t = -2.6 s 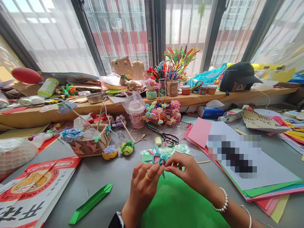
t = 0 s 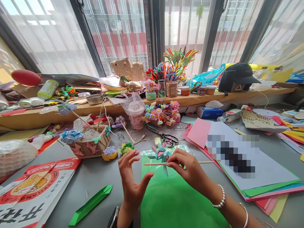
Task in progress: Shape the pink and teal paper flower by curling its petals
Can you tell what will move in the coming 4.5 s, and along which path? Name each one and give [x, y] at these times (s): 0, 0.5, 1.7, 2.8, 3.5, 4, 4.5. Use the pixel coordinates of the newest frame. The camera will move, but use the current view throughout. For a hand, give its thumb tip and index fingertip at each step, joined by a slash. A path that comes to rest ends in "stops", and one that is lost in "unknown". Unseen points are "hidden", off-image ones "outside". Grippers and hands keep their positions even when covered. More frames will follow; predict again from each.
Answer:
pink and teal paper flower: [162, 155] [157, 160] [157, 160] [157, 160] [158, 161] stops
left hand: [150, 171]/[136, 152] [161, 169]/[156, 149] [165, 168]/[156, 151] [165, 168]/[163, 161] [167, 169]/[164, 165] [168, 171]/[166, 167] [166, 172]/[158, 150]

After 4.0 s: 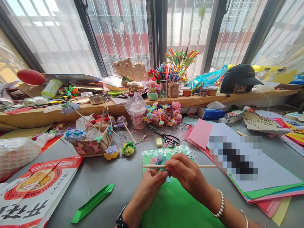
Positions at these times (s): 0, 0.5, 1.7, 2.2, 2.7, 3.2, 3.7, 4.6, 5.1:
pink and teal paper flower: [160, 162] [160, 163] [160, 165] [160, 164] [156, 161] [158, 161] [158, 161] [165, 172] [164, 173]
thin wooden stick: [179, 167] [185, 162] [182, 167] [184, 162] [184, 168] [182, 175] [185, 169] [183, 168] [182, 168]
left hand: [169, 171]/[168, 167] [168, 172]/[159, 150] [169, 177]/[157, 156] [168, 175]/[154, 154] [162, 169]/[144, 149] [165, 171]/[153, 153] [163, 170]/[157, 153] [172, 184]/[167, 163] [173, 183]/[169, 167]
right hand: [171, 168]/[165, 166] [171, 168]/[170, 163] [170, 168]/[167, 170] [171, 165]/[171, 162] [170, 169]/[167, 169] [169, 171]/[168, 173] [170, 173]/[168, 169] [169, 176]/[166, 175] [170, 170]/[169, 173]

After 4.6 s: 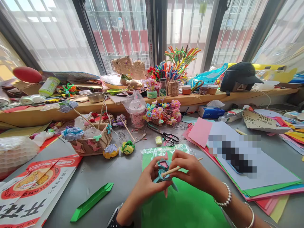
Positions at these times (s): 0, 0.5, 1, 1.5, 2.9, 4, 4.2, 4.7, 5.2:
pink and teal paper flower: [164, 171] [164, 171] [157, 162] [156, 161] [167, 154] [165, 160] stops
thin wooden stick: [182, 167] [181, 167] [184, 163] [181, 174] [183, 162] [183, 161] stops
left hand: [171, 183]/[167, 162] [173, 181]/[168, 166] [165, 166]/[159, 155] [164, 164]/[158, 153] [169, 170]/[168, 161] [169, 172]/[167, 174] [169, 172]/[167, 174] [169, 172]/[168, 172] [170, 172]/[169, 174]
right hand: [168, 174]/[166, 174] [169, 168]/[168, 172] [167, 179]/[170, 166] [168, 171]/[170, 175] [175, 157]/[172, 159] [172, 159]/[172, 164] [172, 159]/[172, 163] [170, 163]/[169, 163] [171, 160]/[170, 162]

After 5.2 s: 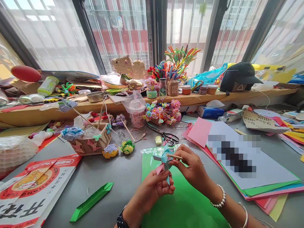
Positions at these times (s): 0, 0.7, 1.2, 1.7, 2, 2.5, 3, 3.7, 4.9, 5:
left hand: [170, 172]/[169, 174] [170, 172]/[170, 173] [171, 172]/[170, 174] [171, 173]/[171, 175] [168, 170]/[171, 168] [167, 169]/[171, 169] [170, 173]/[172, 174] [172, 174]/[173, 174] [169, 168]/[170, 165] [169, 168]/[170, 165]

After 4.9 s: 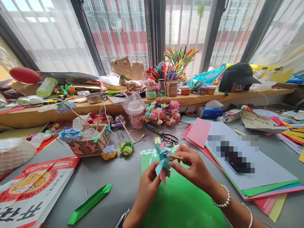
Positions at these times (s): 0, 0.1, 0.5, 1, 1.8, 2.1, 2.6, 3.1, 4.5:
pink and teal paper flower: [163, 162] [163, 162] [166, 157] [164, 160] [167, 158] [163, 155] [161, 156] [162, 155] [164, 157]
thin wooden stick: [184, 159] [183, 159] [185, 157] [184, 159] [186, 157] [187, 153] [184, 161] [184, 168] [185, 160]
left hand: [168, 169]/[168, 166] [168, 169]/[168, 167] [166, 165]/[167, 170] [168, 170]/[166, 173] [169, 171]/[166, 175] [168, 167]/[166, 170] [164, 164]/[165, 167] [164, 166]/[168, 172] [168, 170]/[169, 175]
right hand: [170, 163]/[168, 164] [170, 162]/[169, 165] [173, 158]/[171, 160] [170, 162]/[170, 164] [172, 158]/[173, 162] [173, 158]/[173, 157] [169, 164]/[168, 161] [171, 164]/[168, 164] [175, 158]/[170, 162]

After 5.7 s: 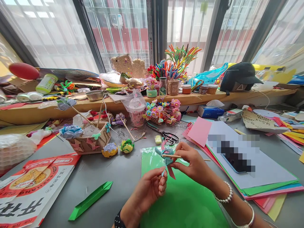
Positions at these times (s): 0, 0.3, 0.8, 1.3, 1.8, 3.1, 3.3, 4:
thin wooden stick: [184, 158] [185, 157] [184, 158] [186, 156] [186, 156] [185, 156] [198, 145] [187, 159]
left hand: [166, 167]/[165, 176] [166, 168]/[165, 178] [167, 169]/[167, 178] [168, 168]/[167, 178] [168, 167]/[167, 178] [168, 168]/[167, 179] [162, 166]/[158, 180] [159, 167]/[152, 179]
right hand: [171, 164]/[171, 164] [172, 163]/[173, 164] [170, 164]/[171, 164] [171, 161]/[172, 162] [172, 160]/[172, 161] [171, 159]/[172, 160] [182, 156]/[180, 153] [173, 167]/[172, 163]

